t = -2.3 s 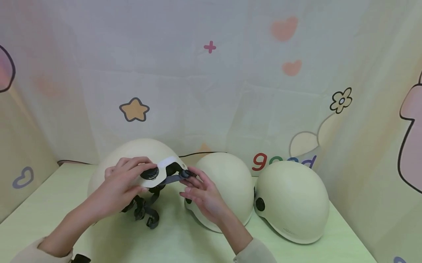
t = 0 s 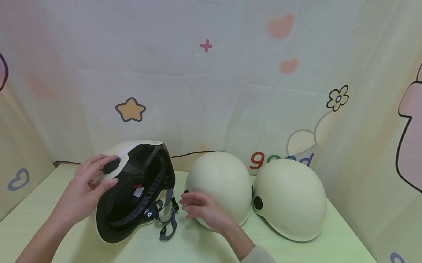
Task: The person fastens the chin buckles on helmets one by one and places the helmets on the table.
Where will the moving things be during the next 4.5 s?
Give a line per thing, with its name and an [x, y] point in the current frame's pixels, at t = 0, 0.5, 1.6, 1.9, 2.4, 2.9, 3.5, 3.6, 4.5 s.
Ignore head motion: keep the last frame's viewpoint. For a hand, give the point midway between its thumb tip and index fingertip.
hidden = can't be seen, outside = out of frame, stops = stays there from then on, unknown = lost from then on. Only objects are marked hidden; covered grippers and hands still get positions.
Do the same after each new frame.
cream helmet: [133, 190] [140, 197] [136, 197] [136, 197] [143, 194] [146, 194] stops
left hand: [127, 167] [123, 172] [117, 175] [112, 176] [115, 182] [117, 187] stops
right hand: [187, 198] [183, 205] [185, 201] [184, 198] [190, 191] [190, 191] [193, 189] [197, 186] [195, 189]

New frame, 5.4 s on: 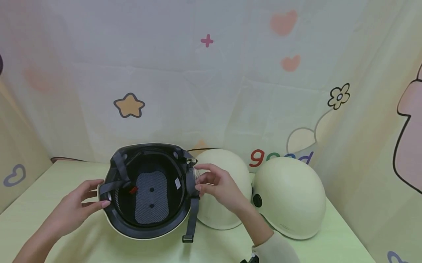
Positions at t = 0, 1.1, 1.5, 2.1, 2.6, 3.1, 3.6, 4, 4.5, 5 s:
left hand: [118, 187] [116, 188] [117, 188] [120, 187] [124, 188] [125, 192] [125, 193] [125, 194] [126, 194] [125, 190]
right hand: [199, 174] [195, 189] [194, 193] [196, 195] [197, 195] [196, 197] [193, 186] [192, 186] [195, 189] [198, 189]

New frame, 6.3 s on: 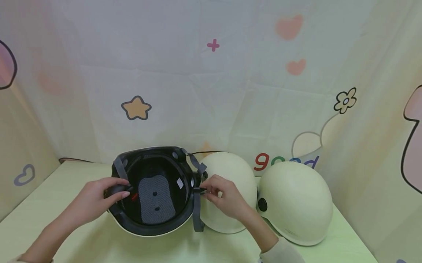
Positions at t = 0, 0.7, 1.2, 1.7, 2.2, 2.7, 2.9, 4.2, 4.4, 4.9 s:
right hand: [205, 189] [206, 183] [200, 187] [197, 184] [191, 193] [191, 194] [190, 195] [185, 188] stops

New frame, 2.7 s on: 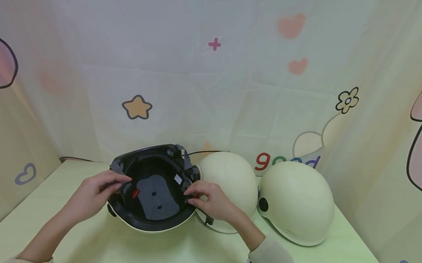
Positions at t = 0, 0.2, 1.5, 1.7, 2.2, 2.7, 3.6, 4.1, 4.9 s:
left hand: [134, 180] [134, 180] [136, 181] [137, 183] [141, 190] [158, 195] [163, 189] [163, 188] [162, 184]
right hand: [191, 194] [191, 195] [186, 188] [185, 187] [184, 189] [186, 185] [183, 187] [183, 185] [182, 184]

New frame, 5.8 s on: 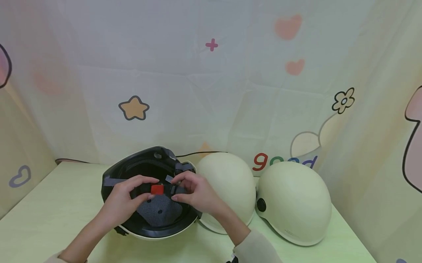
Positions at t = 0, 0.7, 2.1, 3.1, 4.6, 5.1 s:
right hand: [178, 187] [178, 186] [177, 186] [177, 187] [171, 192] [174, 190]

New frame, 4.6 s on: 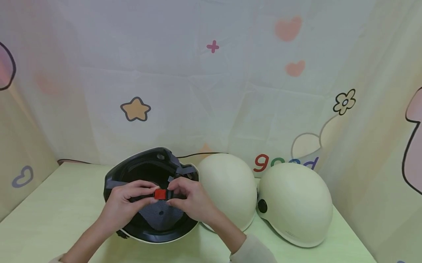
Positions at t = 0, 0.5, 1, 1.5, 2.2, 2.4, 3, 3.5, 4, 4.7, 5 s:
left hand: [163, 193] [164, 188] [157, 189] [137, 202] [133, 212] [133, 212] [124, 202] [115, 191] [126, 206] [174, 215] [185, 213]
right hand: [173, 193] [175, 190] [188, 192] [196, 196] [201, 202] [200, 203] [198, 205] [203, 188] [195, 197] [185, 204] [186, 204]

